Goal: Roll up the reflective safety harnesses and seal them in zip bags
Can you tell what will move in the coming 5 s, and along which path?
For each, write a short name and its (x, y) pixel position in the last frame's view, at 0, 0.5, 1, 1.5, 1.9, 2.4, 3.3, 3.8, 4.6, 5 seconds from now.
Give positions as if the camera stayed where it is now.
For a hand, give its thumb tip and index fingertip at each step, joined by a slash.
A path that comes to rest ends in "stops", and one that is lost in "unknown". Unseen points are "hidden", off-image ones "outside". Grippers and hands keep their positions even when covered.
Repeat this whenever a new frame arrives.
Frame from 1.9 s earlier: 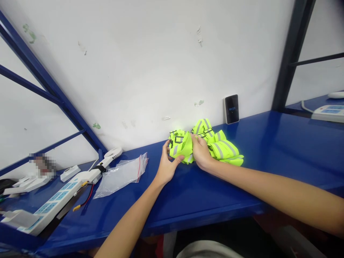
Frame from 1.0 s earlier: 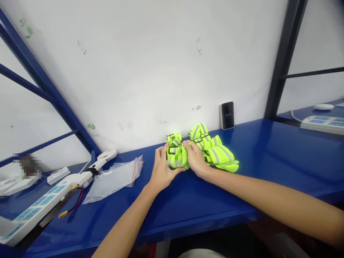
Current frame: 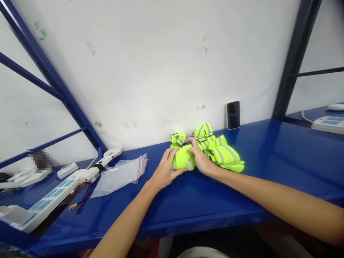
neon yellow reflective harness: (184, 158) (179, 159) (179, 160) (179, 159) (180, 161) (178, 163) (186, 146) (186, 154) (189, 156) (190, 155)
clear zip bag with red seal: (121, 175) (121, 175) (121, 175) (121, 175) (121, 175) (121, 175) (158, 154) (155, 158) (158, 153) (158, 154)
left hand: (187, 170)/(181, 148) (181, 170)/(177, 150) (183, 170)/(178, 153) (184, 171)/(179, 150) (182, 170)/(179, 151) (152, 168)/(153, 147) (183, 167)/(176, 135) (185, 173)/(180, 143) (179, 165)/(186, 147) (186, 166)/(189, 147)
right hand: (189, 149)/(185, 143) (182, 153)/(176, 150) (178, 157)/(174, 146) (177, 156)/(174, 151) (178, 154)/(176, 152) (178, 154)/(177, 152) (191, 136)/(190, 136) (186, 145)/(185, 142) (185, 145)/(183, 146) (185, 143)/(182, 145)

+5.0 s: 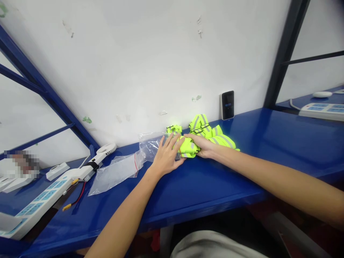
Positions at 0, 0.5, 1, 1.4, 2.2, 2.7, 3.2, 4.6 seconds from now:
neon yellow reflective harness: (187, 147) (183, 149) (183, 150) (182, 150) (174, 152) (175, 152) (175, 146) (172, 147)
clear zip bag with red seal: (155, 147) (156, 149) (158, 153) (157, 155) (169, 159) (169, 160) (172, 153) (172, 148)
left hand: (183, 158)/(186, 139) (182, 158)/(183, 135) (186, 161)/(187, 137) (185, 157)/(186, 137) (174, 147)/(174, 139) (175, 145)/(173, 136) (176, 146)/(174, 139) (170, 147)/(176, 140)
right hand: (182, 135)/(179, 137) (181, 139)/(180, 139) (182, 140)/(182, 137) (179, 140)/(177, 139) (178, 142)/(177, 139) (178, 146)/(176, 141) (179, 142)/(179, 137) (179, 157)/(171, 146)

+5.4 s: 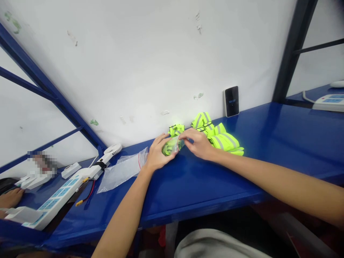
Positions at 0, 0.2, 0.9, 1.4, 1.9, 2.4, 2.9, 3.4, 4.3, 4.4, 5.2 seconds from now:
neon yellow reflective harness: (171, 146) (172, 146) (176, 149) (183, 170) (186, 167) (190, 171) (190, 175) stops
clear zip bag with red seal: (173, 146) (174, 146) (177, 145) (183, 168) (186, 165) (189, 169) (190, 173) stops
left hand: (176, 153)/(173, 138) (177, 152)/(178, 138) (169, 140)/(170, 129) (175, 154)/(173, 155) (170, 150)/(172, 150) (176, 151)/(175, 151) (178, 150)/(178, 151) stops
right hand: (185, 139)/(178, 140) (186, 138)/(179, 140) (177, 145)/(171, 135) (181, 151)/(179, 146) (184, 147)/(183, 143) (185, 143)/(180, 139) (181, 148)/(180, 150) (181, 151)/(180, 151) (181, 150)/(181, 152) stops

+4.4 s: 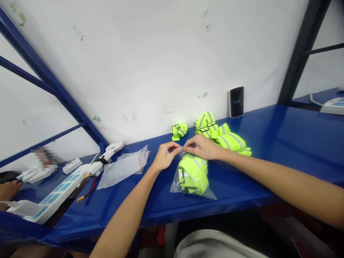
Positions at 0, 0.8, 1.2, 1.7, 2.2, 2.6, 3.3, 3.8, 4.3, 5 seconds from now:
neon yellow reflective harness: (193, 175) (192, 174) (191, 174) (190, 177) (189, 179) (189, 175) (185, 174) (184, 173) (184, 174) (187, 179)
clear zip bag with red seal: (192, 173) (191, 172) (190, 172) (189, 175) (189, 177) (188, 173) (185, 171) (185, 170) (185, 172) (188, 176)
left hand: (181, 149)/(181, 151) (180, 148)/(181, 149) (181, 148)/(181, 150) (179, 146)/(179, 148) (176, 150)/(178, 153) (181, 149)/(182, 152) (180, 151)/(180, 152) (178, 152)/(178, 152) (180, 150)/(182, 150) (175, 156)/(175, 158)
right hand: (184, 149)/(183, 152) (182, 148)/(181, 151) (183, 148)/(183, 151) (183, 147)/(184, 150) (186, 149)/(186, 152) (185, 149)/(186, 150) (187, 147)/(187, 148) (190, 146)/(189, 148) (186, 148)/(185, 150) (187, 149)/(192, 154)

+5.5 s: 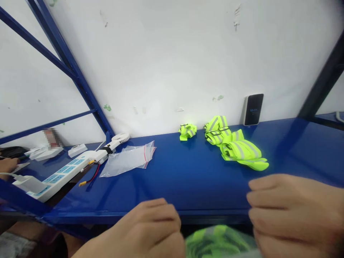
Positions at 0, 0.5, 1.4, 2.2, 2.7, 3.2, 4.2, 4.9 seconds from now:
neon yellow reflective harness: (218, 242) (152, 195) (141, 134) stops
clear zip bag with red seal: (220, 240) (153, 189) (143, 134) stops
neon yellow reflective harness: (188, 131) (188, 131) (188, 131) (183, 140) (190, 161) (184, 172) (196, 186) (201, 188)

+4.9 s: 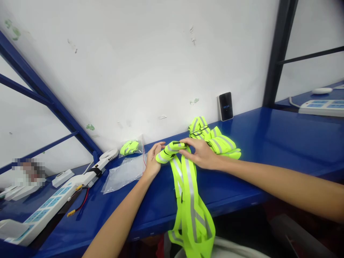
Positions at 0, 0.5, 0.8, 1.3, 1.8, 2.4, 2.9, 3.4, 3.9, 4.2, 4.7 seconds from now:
neon yellow reflective harness: (187, 190) (201, 187) (196, 185) (181, 188) (185, 187) (188, 189) stops
left hand: (162, 146)/(166, 144) (161, 149)/(159, 144) (163, 152)/(164, 143) (163, 147)/(167, 149) (163, 146)/(174, 146) (176, 157)/(177, 151) (174, 157)/(178, 150) (174, 153)/(177, 149) (179, 155)/(179, 150) stops
right hand: (181, 151)/(177, 145) (183, 140)/(183, 135) (181, 141)/(180, 141) (176, 160)/(174, 152) (179, 151)/(176, 148) (181, 157)/(175, 153) (186, 153)/(178, 148) (182, 153)/(181, 141) (183, 152)/(181, 143) (187, 154)/(179, 141) (178, 157)/(176, 146)

